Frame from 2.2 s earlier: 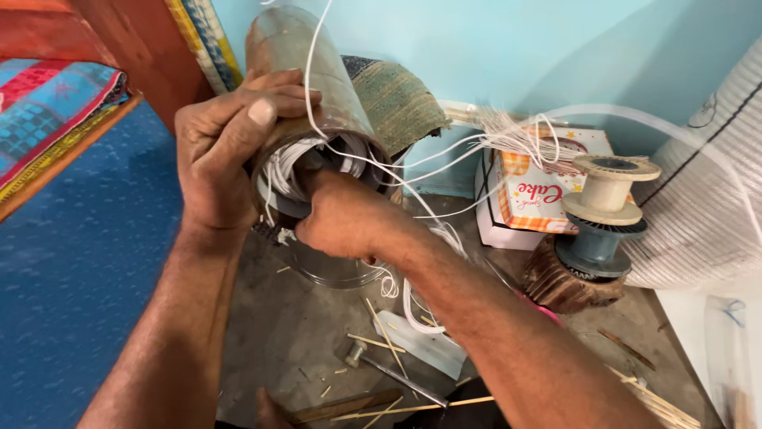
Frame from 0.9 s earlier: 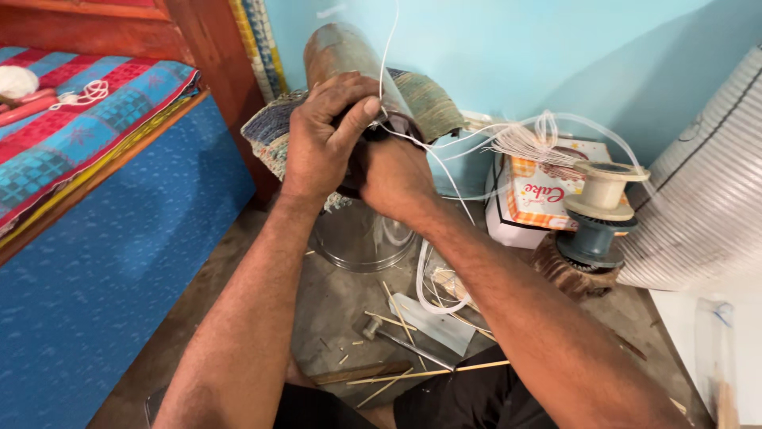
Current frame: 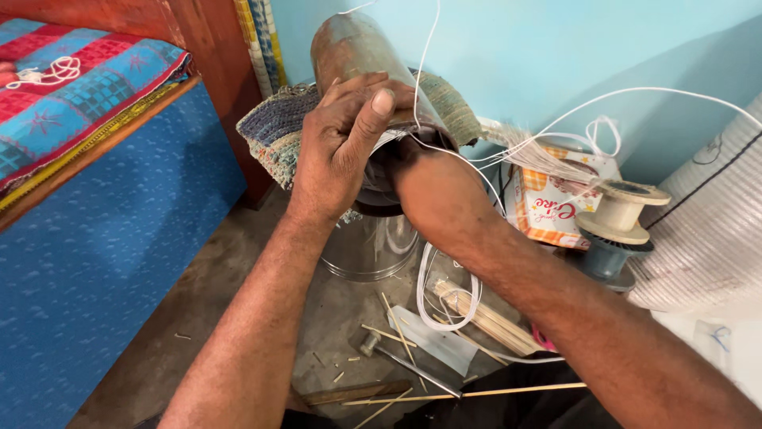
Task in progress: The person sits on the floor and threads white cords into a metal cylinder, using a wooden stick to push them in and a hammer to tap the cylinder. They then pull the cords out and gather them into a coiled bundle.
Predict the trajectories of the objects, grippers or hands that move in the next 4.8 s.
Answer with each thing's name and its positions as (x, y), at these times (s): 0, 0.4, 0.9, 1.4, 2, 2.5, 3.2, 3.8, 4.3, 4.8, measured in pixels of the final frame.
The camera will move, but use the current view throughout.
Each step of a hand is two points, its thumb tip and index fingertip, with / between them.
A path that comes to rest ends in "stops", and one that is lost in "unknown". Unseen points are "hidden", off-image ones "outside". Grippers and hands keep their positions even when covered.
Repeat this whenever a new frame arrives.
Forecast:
rusty metal cylinder with white windings: (371, 89) (377, 91) (375, 91) (387, 94) (411, 110) (407, 106) (387, 141) stops
long wooden stick: (464, 394) (464, 394) (464, 394) (464, 394) (464, 394) (464, 394) (464, 394) (464, 394) (464, 394) (471, 356)
short thin wooden stick: (402, 340) (402, 340) (402, 340) (402, 340) (402, 340) (402, 340) (402, 340) (402, 340) (399, 347) (377, 303)
left hand: (390, 101)/(411, 103) (380, 91)/(410, 100) (414, 126)/(405, 97) (412, 128)/(404, 97) (357, 95)/(397, 104) (358, 94)/(391, 108) (351, 102)/(346, 133) (358, 108)/(362, 138) (357, 112)/(376, 124) (358, 106)/(371, 129)
right hand: (406, 184)/(398, 173) (395, 177)/(393, 163) (377, 172)/(375, 166) (388, 212)/(403, 216) (403, 361)/(405, 332) (353, 218)/(365, 163) (409, 398)/(407, 392) (397, 333)/(398, 325) (405, 336)/(396, 330) (424, 376)/(418, 375)

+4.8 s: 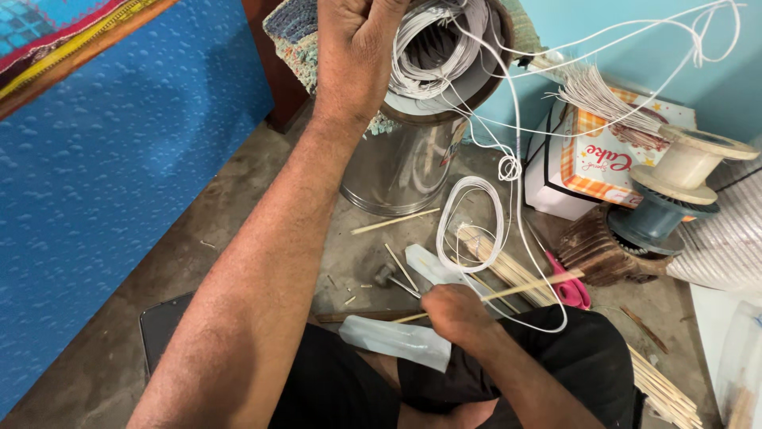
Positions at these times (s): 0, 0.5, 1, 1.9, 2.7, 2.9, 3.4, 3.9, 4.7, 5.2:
rusty metal cylinder with white windings: (435, 30) outside stops
long wooden stick: (486, 298) (422, 269) (454, 294) (467, 311) (498, 314) (508, 364) (530, 321) (460, 315) (633, 139) (594, 93)
left hand: outside/(414, 14) (335, 7)/outside (339, 233)/(342, 208) (382, 284)/(388, 251) (418, 300)/(418, 275) (385, 356)/(393, 337) (386, 268)/(392, 253) (379, 191)/(377, 209) (403, 126)/(409, 71) (400, 136)/(407, 78)
right hand: (435, 312)/(430, 310) (447, 300)/(430, 289) (500, 327)/(484, 317) (462, 316)/(464, 299) (457, 288)/(457, 272) (456, 361)/(458, 369) (489, 301)/(475, 273) (470, 296)/(454, 255) (493, 99)/(496, 83) (466, 71)/(464, 56)

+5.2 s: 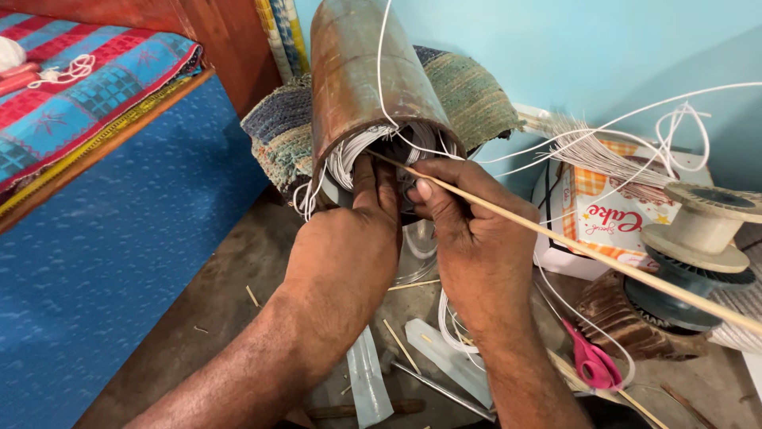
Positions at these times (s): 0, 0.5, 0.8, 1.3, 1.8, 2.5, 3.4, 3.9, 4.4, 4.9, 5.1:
rusty metal cylinder with white windings: (375, 93) (375, 93) (375, 93) (375, 93) (375, 93) (375, 93) (384, 111) (381, 111) (380, 106) stops
long wooden stick: (542, 231) (533, 247) (531, 235) (525, 238) (522, 239) (516, 234) (407, 303) (403, 277) (413, 276) (413, 279) (422, 283)
left hand: (369, 234)/(372, 176) (378, 231)/(379, 168) (374, 232)/(381, 165) (377, 233)/(378, 166) (377, 237)/(376, 159) (377, 238)/(376, 172) (401, 27)/(396, 23) (413, 53)/(410, 59) (417, 49)/(411, 60) (418, 54)/(403, 59) (420, 57)/(403, 60)
right hand: (420, 181)/(417, 165) (410, 182)/(410, 166) (414, 179)/(411, 165) (410, 177)/(410, 165) (416, 178)/(413, 165) (408, 177)/(411, 164) (373, 200)/(364, 169) (378, 208)/(371, 168) (380, 204)/(370, 177) (367, 211)/(381, 204) (378, 212)/(390, 208)

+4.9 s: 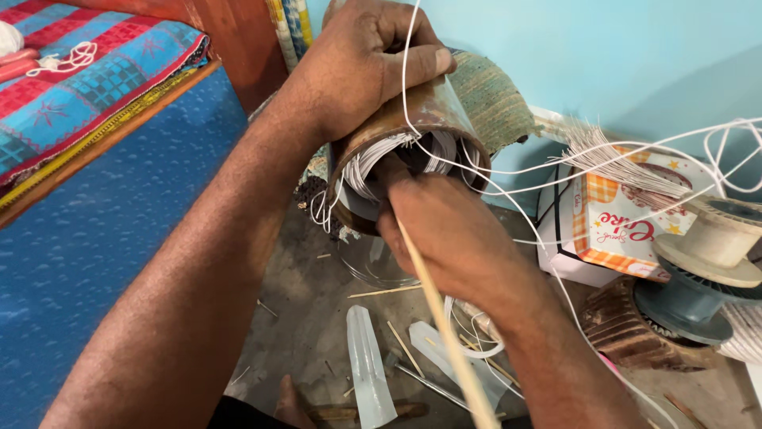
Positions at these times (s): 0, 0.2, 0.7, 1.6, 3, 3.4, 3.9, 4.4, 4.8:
rusty metal cylinder with white windings: (402, 110) (400, 111) (394, 107) (389, 103) (391, 91) (387, 91) (396, 95) stops
long wooden stick: (431, 292) (439, 296) (399, 323) (398, 325) (409, 277) stops
small metal hammer: (429, 384) (429, 384) (429, 384) hidden (410, 369) (398, 384) outside outside outside
left hand: (447, 61)/(429, 65) (448, 64)/(428, 65) (433, 59)/(438, 66) (434, 56)/(422, 72) (399, 44)/(406, 41) (365, 85)/(381, 61) (381, 173)/(395, 99) (412, 313)/(448, 279) (407, 303)/(445, 278)
right hand: (386, 221)/(399, 213) (396, 221)/(408, 217) (393, 239)/(399, 210) (379, 192)/(364, 198) (431, 375)/(430, 367) (398, 399)/(412, 388) outside outside outside

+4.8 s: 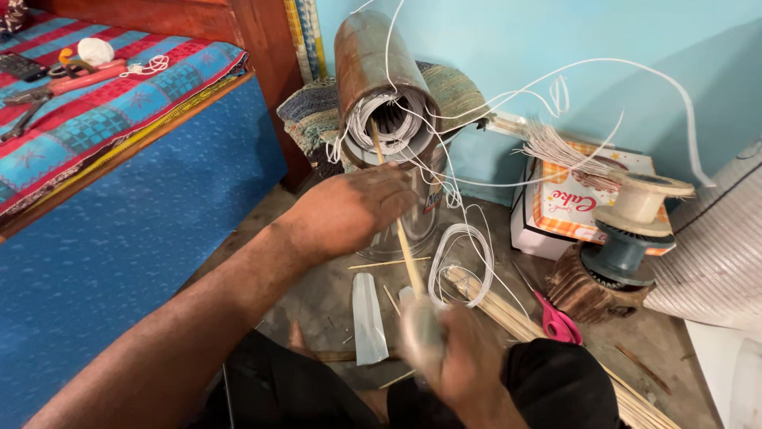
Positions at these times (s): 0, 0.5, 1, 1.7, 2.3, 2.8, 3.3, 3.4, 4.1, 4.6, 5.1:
long wooden stick: (398, 220) (398, 200) (398, 199) (396, 194) (395, 197) (391, 194) (390, 194) stops
small metal hammer: (426, 343) outside (457, 354) (433, 324) (432, 313) (427, 305) (425, 306) (464, 428) (400, 311) (344, 288) (344, 288)
left hand: (387, 213)/(412, 194) (389, 201)/(418, 185) (397, 215)/(416, 202) (449, 228)/(410, 220) (448, 224)/(410, 216) (442, 220)/(413, 213) (442, 217)/(412, 213) (441, 216)/(412, 212) (361, 178)/(370, 137) (367, 130)/(354, 58) (364, 132)/(354, 59)
right hand: (418, 339)/(446, 334) (413, 368)/(445, 358) (441, 333)/(441, 306) (449, 307)/(457, 280) (441, 310)/(454, 300) (444, 308)/(450, 291) (442, 310)/(450, 288) (417, 345)/(445, 333) (404, 319)/(421, 320) (380, 165)/(427, 118) (409, 111)/(422, 68)

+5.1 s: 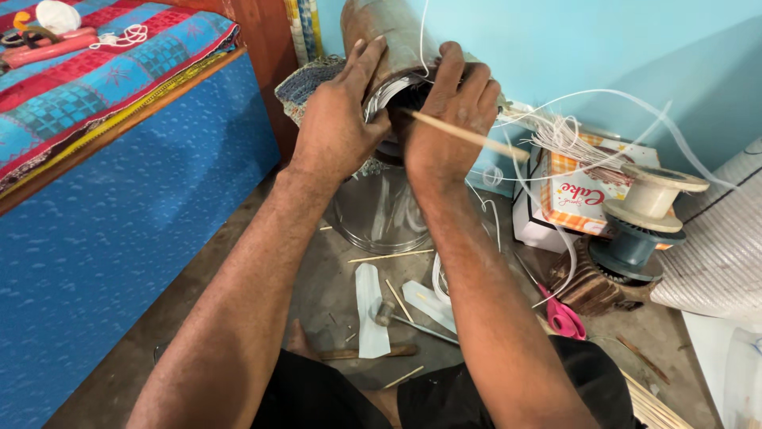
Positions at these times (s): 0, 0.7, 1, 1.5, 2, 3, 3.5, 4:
rusty metal cylinder with white windings: (395, 66) (398, 65) (398, 61) (395, 58) (397, 54) (403, 59) (403, 59) (411, 64)
long wooden stick: (462, 132) (426, 175) (373, 198) (454, 219) (462, 215) (349, 351) stops
left hand: (383, 119)/(377, 34) (381, 130)/(371, 41) (374, 125)/(370, 41) (382, 137)/(376, 36) (381, 139)/(379, 35) (409, 182)/(402, 119) (401, 173)/(402, 169) outside
right hand: (431, 96)/(453, 48) (409, 148)/(416, 141) (381, 169)/(374, 164) (436, 198)/(435, 189) (453, 208)/(447, 195) (458, 248)/(449, 232) (437, 148)/(434, 121) (367, 88)/(392, 111)

